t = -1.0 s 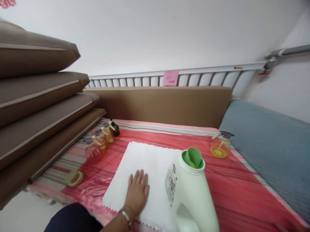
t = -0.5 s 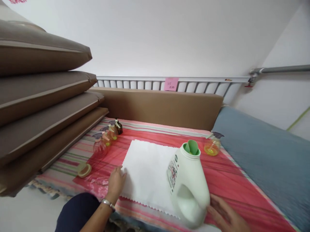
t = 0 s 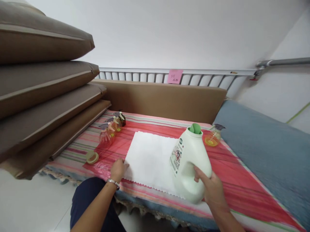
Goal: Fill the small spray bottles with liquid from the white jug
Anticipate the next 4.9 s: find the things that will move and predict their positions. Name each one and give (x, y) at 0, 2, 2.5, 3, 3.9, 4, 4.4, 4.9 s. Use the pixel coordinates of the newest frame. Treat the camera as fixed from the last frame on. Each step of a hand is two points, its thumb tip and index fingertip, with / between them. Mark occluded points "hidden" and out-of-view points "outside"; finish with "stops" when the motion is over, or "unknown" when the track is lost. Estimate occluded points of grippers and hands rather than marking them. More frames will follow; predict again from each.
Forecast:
clear pink spray bottle: (105, 137) hidden (116, 146) (138, 179) (144, 190) (144, 189) (147, 181) (149, 189)
grey and peach trigger spray head: (104, 126) hidden (107, 130) (121, 158) (126, 164) (125, 164) (127, 162) (129, 163)

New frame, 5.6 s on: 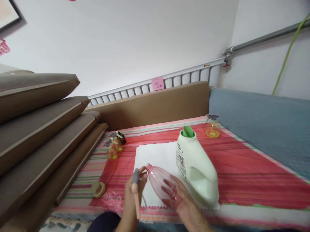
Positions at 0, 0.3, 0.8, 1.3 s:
clear pink spray bottle: (163, 184) (157, 186) (162, 189) (161, 187)
grey and peach trigger spray head: (136, 182) (139, 184) (154, 190) (154, 188)
left hand: (144, 172)/(143, 167) (148, 177)/(142, 166) (158, 184)/(156, 176) (160, 186)/(155, 175)
right hand: (179, 184)/(172, 176) (164, 201)/(164, 176) (162, 200)/(161, 173) (188, 207)/(180, 195)

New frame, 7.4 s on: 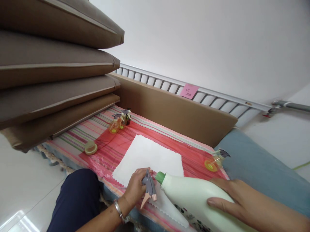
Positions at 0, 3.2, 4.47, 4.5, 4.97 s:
clear pink spray bottle: (151, 183) (151, 183) (156, 182) (157, 182) (160, 176)
grey and peach trigger spray head: (149, 186) (149, 186) (150, 179) (151, 179) (148, 167)
left hand: (150, 183)/(153, 171) (148, 182)/(153, 171) (157, 178)/(156, 171) (157, 177)/(156, 170) (158, 167)/(153, 161)

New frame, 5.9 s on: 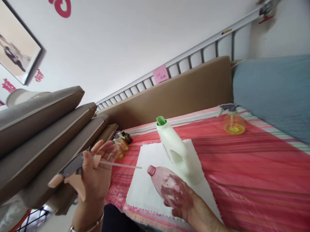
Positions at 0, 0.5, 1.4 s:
clear pink spray bottle: (168, 187) (167, 192) (168, 194)
grey and peach trigger spray head: (75, 169) (87, 169) (133, 170)
left hand: (86, 150)/(103, 143) (99, 152)/(113, 145) (147, 163)/(157, 165)
right hand: (180, 182)/(171, 176) (180, 184)/(168, 180) (181, 182)/(164, 181)

